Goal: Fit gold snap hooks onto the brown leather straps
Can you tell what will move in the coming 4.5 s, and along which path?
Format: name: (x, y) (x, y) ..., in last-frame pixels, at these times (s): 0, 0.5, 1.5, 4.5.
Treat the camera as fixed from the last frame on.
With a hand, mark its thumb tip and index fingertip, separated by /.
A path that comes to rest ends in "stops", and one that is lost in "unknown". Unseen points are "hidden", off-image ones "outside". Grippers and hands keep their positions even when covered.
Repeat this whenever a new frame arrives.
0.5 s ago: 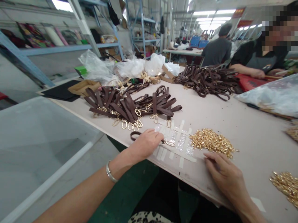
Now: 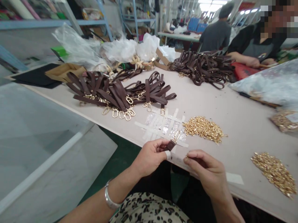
brown leather strap with gold hook: (170, 146) (175, 155) (176, 157) hidden
left hand: (174, 156)/(177, 146) (174, 160)/(184, 156) (177, 159)/(178, 151) (147, 103)/(153, 102)
right hand: (187, 160)/(188, 157) (181, 160)/(179, 156) (257, 157)/(248, 149) (217, 155)/(213, 149)

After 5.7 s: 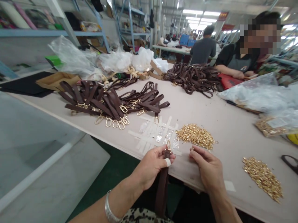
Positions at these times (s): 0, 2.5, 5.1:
right hand: (192, 151)/(192, 147) (237, 163)/(233, 159) (258, 157)/(253, 152)

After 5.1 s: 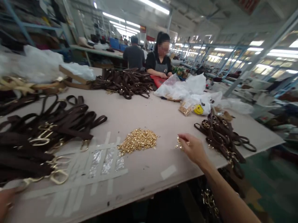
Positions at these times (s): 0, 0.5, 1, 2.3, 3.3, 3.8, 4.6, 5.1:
brown leather strap with gold hook: hidden (25, 197) (64, 196) (123, 207) (126, 195) (127, 193) (129, 199) (151, 197)
right hand: (182, 138)/(180, 135) (154, 161)/(152, 155) unknown

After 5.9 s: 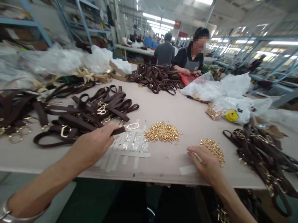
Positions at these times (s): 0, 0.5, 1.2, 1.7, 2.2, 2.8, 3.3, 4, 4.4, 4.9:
brown leather strap with gold hook: (114, 131) (116, 166) (136, 171) (137, 175) (144, 175) (149, 172) (144, 178) (141, 177) (142, 181) hidden
left hand: (112, 137)/(119, 130) (128, 168)/(131, 152) (146, 173)/(153, 163) (146, 178)/(156, 165) (142, 183)/(152, 169) (148, 176)/(154, 163) (156, 183)/(157, 174) (152, 180)/(157, 173) (155, 183)/(158, 176) unknown
right hand: (191, 152)/(187, 149) (176, 148)/(173, 145) (153, 170)/(156, 167) (151, 175)/(154, 171) (150, 178)/(154, 173) (198, 150)/(196, 146) (194, 153)/(194, 150) (157, 178)/(157, 176) (158, 176)/(166, 161) unknown

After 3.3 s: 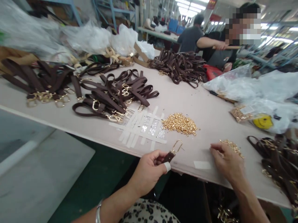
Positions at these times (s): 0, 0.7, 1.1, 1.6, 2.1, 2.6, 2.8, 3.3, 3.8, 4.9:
brown leather strap with gold hook: hidden hidden hidden hidden hidden (111, 105) (112, 106) (100, 103) (132, 130) (164, 154)
right hand: (212, 149)/(211, 147) (174, 162)/(175, 161) (175, 161)/(184, 150) unknown

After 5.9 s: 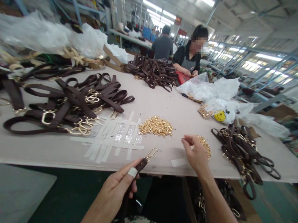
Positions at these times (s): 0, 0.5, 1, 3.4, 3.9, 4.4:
brown leather strap with gold hook: (36, 128) (36, 128) (36, 128) (48, 133) (13, 154) outside
left hand: (137, 169)/(141, 160) (145, 171)/(146, 163) (141, 168)/(145, 160) (59, 121)/(52, 116) (91, 152)/(97, 144) (47, 152)/(58, 148)
right hand: (183, 141)/(183, 138) (193, 136)/(192, 134) (161, 156)/(163, 153) (183, 148)/(180, 143) (162, 143)/(161, 139) (160, 145)/(162, 141)

